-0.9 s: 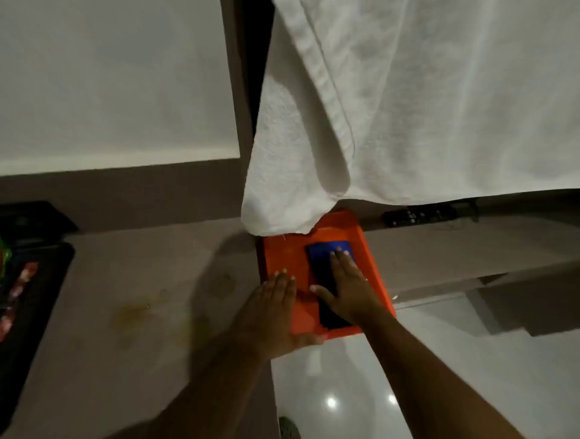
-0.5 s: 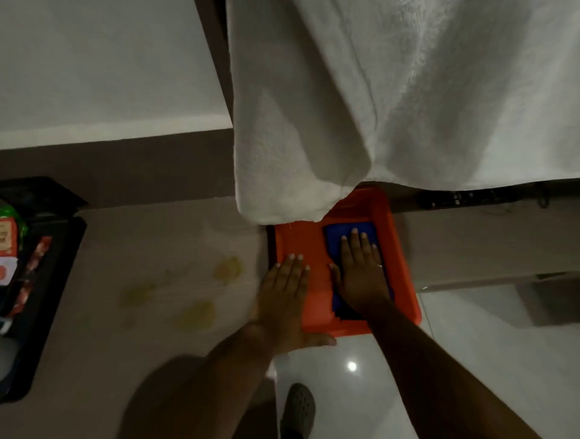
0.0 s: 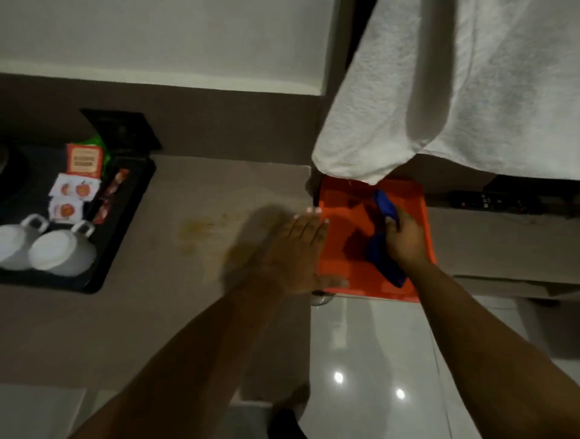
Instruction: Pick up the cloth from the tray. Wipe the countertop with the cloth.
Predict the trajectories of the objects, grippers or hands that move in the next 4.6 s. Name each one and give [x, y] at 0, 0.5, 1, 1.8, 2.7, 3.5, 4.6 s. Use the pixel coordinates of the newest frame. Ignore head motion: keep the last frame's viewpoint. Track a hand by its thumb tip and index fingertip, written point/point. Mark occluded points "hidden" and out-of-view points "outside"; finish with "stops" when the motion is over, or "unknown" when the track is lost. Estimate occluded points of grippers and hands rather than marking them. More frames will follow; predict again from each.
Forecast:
blue cloth: [385, 240] [246, 344] [259, 280] [259, 284] [272, 216] [218, 199] [192, 288]
left hand: [343, 279]/[323, 216] [111, 362]/[72, 335] [125, 318]/[58, 311] [112, 313]/[43, 299] [113, 311]/[46, 293] [114, 310]/[58, 297] [111, 312]/[52, 291]
right hand: [391, 220]/[390, 209] [218, 338]/[230, 297] [236, 272]/[256, 246] [240, 282]/[250, 253] [254, 212]/[272, 194] [199, 192]/[220, 175] [177, 291]/[176, 260]

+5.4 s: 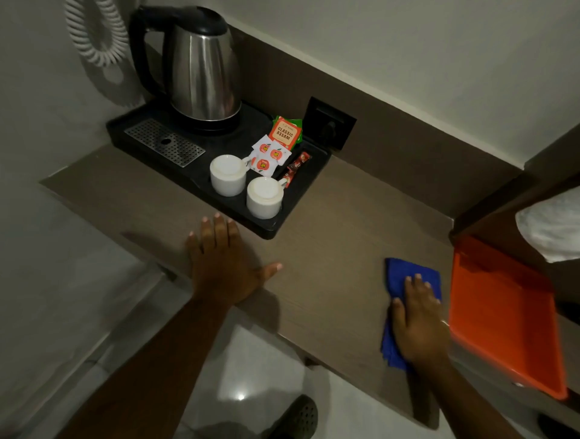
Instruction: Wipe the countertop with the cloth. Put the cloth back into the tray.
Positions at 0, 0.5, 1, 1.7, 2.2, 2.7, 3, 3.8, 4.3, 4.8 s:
blue cloth: [411, 310] [350, 319] [329, 305] [393, 254] [401, 224] [341, 193] [404, 257] [408, 325] [522, 314] [509, 316]
left hand: [282, 264]/[229, 219] [282, 263]/[228, 220] [281, 261]/[229, 219] [280, 263]/[229, 224] [274, 258]/[224, 221] [279, 263]/[229, 229] [279, 263]/[229, 226] [354, 298]/[321, 238] [506, 313]/[486, 263] [497, 321]/[476, 263]
right hand: [396, 299]/[409, 279] [331, 309]/[339, 279] [314, 290]/[342, 274] [383, 238]/[409, 239] [388, 216]/[402, 205] [324, 183]/[337, 172] [392, 246]/[410, 235] [427, 304]/[425, 285] [523, 302]/[532, 290] [484, 304]/[509, 290]

